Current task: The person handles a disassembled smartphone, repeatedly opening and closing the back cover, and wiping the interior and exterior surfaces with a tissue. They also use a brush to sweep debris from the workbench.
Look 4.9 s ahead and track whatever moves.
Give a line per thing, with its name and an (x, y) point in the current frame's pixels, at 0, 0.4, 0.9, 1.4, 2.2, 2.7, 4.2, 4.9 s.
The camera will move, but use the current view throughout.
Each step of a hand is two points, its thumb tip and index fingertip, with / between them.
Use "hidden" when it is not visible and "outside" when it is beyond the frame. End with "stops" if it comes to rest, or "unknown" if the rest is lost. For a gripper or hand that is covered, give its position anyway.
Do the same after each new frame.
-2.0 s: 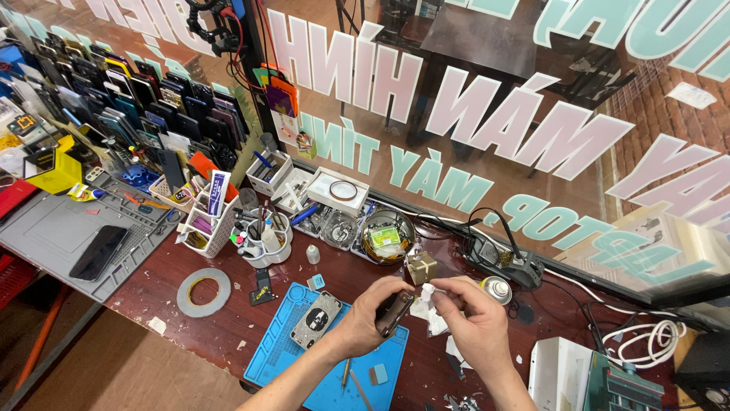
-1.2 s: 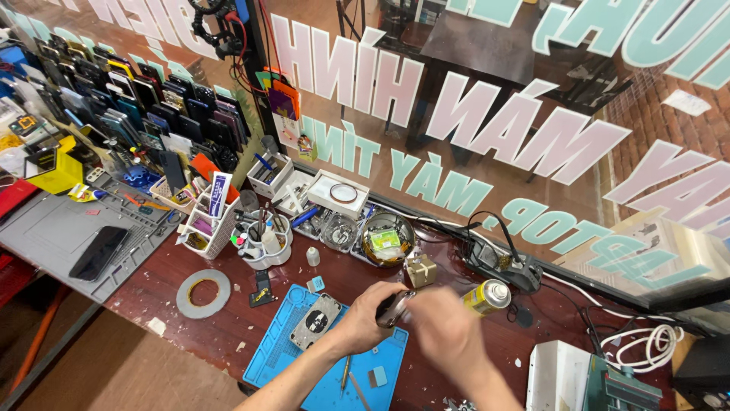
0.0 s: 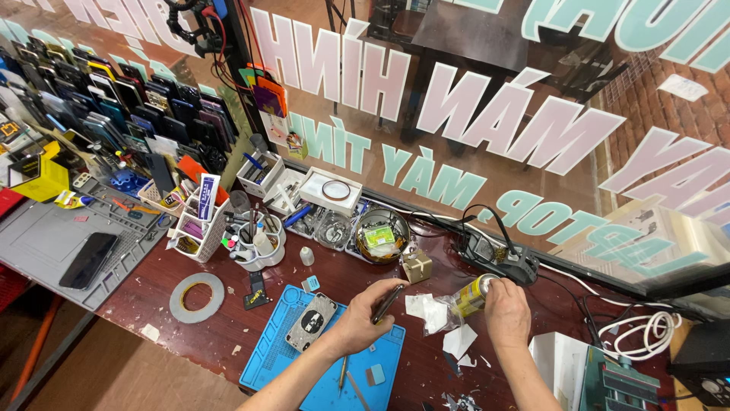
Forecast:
small crumpled white tissue: (487, 284) (487, 285) (487, 283) (392, 312) (408, 294) (421, 284) (378, 317) (422, 287)
left hand: (390, 321)/(405, 285) (396, 321)/(411, 284) (395, 323)/(409, 286) (392, 330)/(409, 293) (396, 332)/(409, 292) (396, 330)/(411, 289) (383, 293)/(391, 301) (385, 294)/(403, 309)
right hand: (490, 285)/(491, 278) (490, 286)/(492, 278) (491, 282)/(492, 275) (403, 312)/(403, 302) (411, 304)/(409, 299) (429, 294)/(424, 286) (384, 321)/(388, 314) (430, 296)/(429, 282)

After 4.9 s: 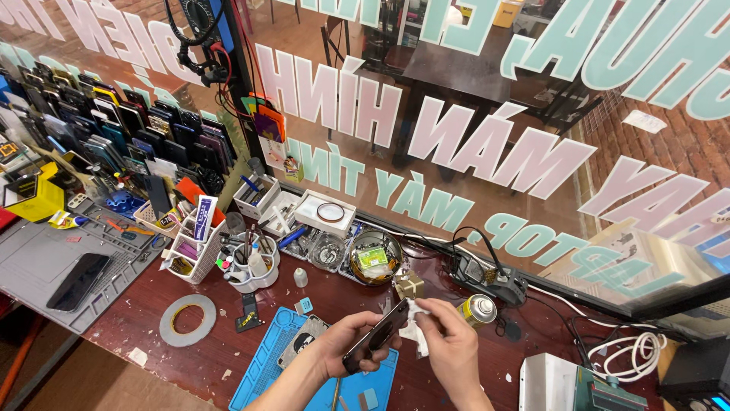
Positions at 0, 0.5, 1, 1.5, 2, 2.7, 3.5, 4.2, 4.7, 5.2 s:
smartphone with black circle on its back: (378, 336) (370, 342) (371, 339) (387, 323) (383, 337) (379, 341) (382, 343) (369, 320) (365, 312) (364, 312)
small crumpled white tissue: (414, 308) (386, 314) (383, 316) (359, 349) (442, 291) (437, 296) (408, 314) (387, 328) (366, 336) (369, 329)
left hand: (378, 316)/(396, 331) (385, 314)/(393, 328) (383, 314)/(390, 327) (388, 312)/(394, 316) (387, 322)/(407, 307) (383, 327)/(412, 307) (393, 322)/(406, 311) (363, 292)/(384, 312) (356, 282)/(375, 302) (347, 285)/(376, 304)
right hand: (422, 317)/(421, 303) (398, 326)/(391, 316) (394, 329)/(383, 320) (380, 345)/(372, 335) (448, 299)/(449, 290) (443, 303)/(442, 292) (411, 326)/(412, 313) (394, 339)/(392, 326) (366, 343)/(368, 333) (379, 342)/(374, 331)

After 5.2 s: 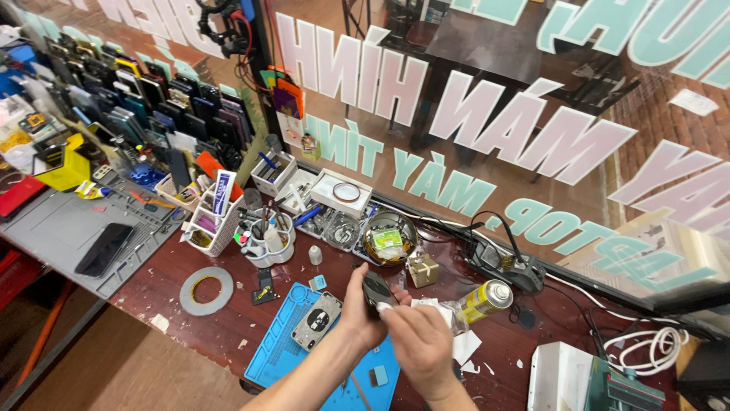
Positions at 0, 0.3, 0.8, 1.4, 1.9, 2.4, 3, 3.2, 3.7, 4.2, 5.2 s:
smartphone with black circle on its back: (378, 292) (372, 288) (375, 291) (381, 284) (389, 304) (386, 307) (393, 303) (403, 312) (397, 319) (402, 313) (394, 291)
small crumpled white tissue: (383, 308) (392, 303) (379, 302) (420, 308) (411, 293) (409, 292) (431, 288) (433, 281) (427, 279) (416, 304) (401, 307)
left hand: (362, 264)/(390, 285) (355, 261)/(384, 283) (360, 265)/(389, 288) (385, 286)/(392, 277) (394, 300)/(406, 293) (391, 309)/(400, 301) (401, 311)/(404, 298) (412, 324)/(416, 313) (407, 326)/(410, 313) (402, 334)/(413, 308) (390, 301)/(398, 290)
right hand: (393, 322)/(389, 310) (393, 315)/(390, 302) (390, 315)/(388, 303) (424, 316)/(429, 306) (414, 303)/(417, 294) (416, 300)/(418, 291) (435, 298)/(438, 287) (437, 289)/(441, 278) (434, 289)/(435, 279) (419, 313)/(420, 301) (404, 318)/(405, 308)

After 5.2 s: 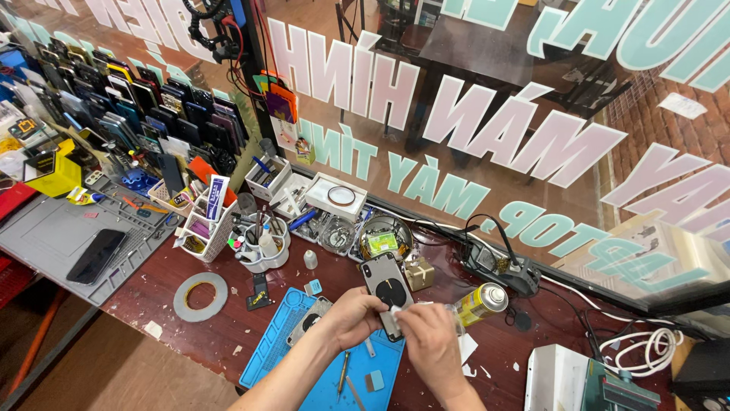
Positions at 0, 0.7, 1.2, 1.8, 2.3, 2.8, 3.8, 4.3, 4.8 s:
smartphone with black circle on its back: (389, 295) (388, 296) (404, 312) (395, 317) (388, 308) (335, 288) (307, 308) (323, 316) (324, 316)
small crumpled white tissue: (396, 312) (400, 314) (406, 279) (403, 286) (396, 283) (382, 300) (410, 367) (411, 364) (400, 351)
left hand: (385, 305)/(393, 294) (376, 284)/(394, 290) (402, 330)/(412, 311) (393, 338)/(404, 321) (382, 325)/(388, 320) (342, 303)/(352, 286) (337, 316)/(337, 300) (326, 345)/(324, 296) (322, 343)/(321, 293)
right hand: (399, 322)/(400, 312) (405, 324)/(400, 316) (415, 291)/(412, 280) (407, 294)/(407, 285) (410, 293)/(407, 283) (386, 301)/(385, 295) (412, 358)/(413, 360) (413, 355)/(416, 354) (398, 344)/(400, 344)

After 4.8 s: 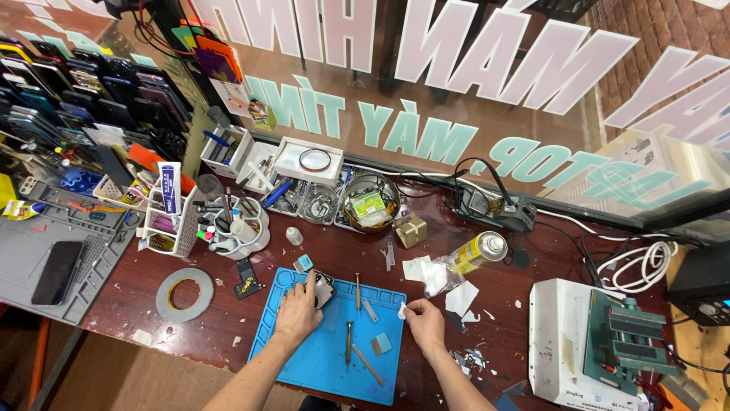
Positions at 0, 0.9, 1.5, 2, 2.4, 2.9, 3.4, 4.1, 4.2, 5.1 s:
small crumpled white tissue: (403, 309) (388, 298) stops
orange-handled brush: hidden (692, 410) (692, 406) (662, 393) (688, 376) (725, 355) (604, 319) (659, 301) (624, 307) (701, 329)
left hand: (323, 312)/(314, 264) (337, 298)/(328, 255) (490, 320)/(488, 309) (529, 325)/(512, 311) (526, 323)/(516, 317) (536, 328)/(527, 318) (536, 332)/(528, 317) (529, 329)/(515, 319) (527, 328)/(511, 316) (612, 330)/(595, 318)
right hand: (399, 300)/(401, 299) (429, 317)/(427, 310) (671, 379)/(664, 375) (617, 389)/(633, 368) (653, 364)/(677, 351) (692, 364)/(682, 328) (577, 288)/(561, 297) (617, 277)/(610, 270) (579, 291)/(578, 284) (617, 297)/(615, 301)

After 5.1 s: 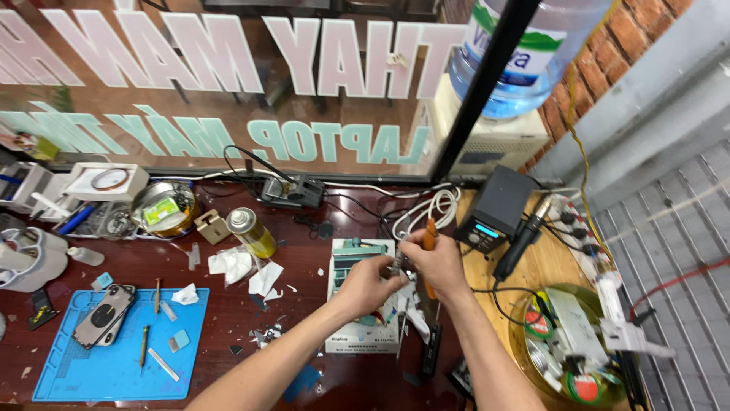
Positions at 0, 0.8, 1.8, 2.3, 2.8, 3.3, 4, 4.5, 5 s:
orange-handled brush: (429, 253) (406, 273) (399, 251) (433, 265) (428, 304) (423, 345) (345, 278) (346, 248) (349, 277)
curved metal tweezers: (397, 263) (336, 269) (324, 262) (316, 263) (316, 268) (311, 272) (297, 294) (278, 312) (281, 301)
left hand: (402, 277)/(397, 270) (348, 291)/(345, 294) (328, 284)/(332, 287) (322, 284)/(326, 286) (327, 287)/(331, 288) (319, 293)/(324, 293) (300, 313)/(306, 315) (279, 329)/(286, 329) (279, 320)/(288, 319)
right hand: (402, 246)/(404, 250) (403, 253)/(403, 264) (405, 234)/(405, 237) (433, 250)/(429, 254) (430, 292)/(426, 294) (416, 350)/(420, 344) (344, 300)/(343, 281) (339, 248)/(343, 244) (340, 299)/(344, 272)

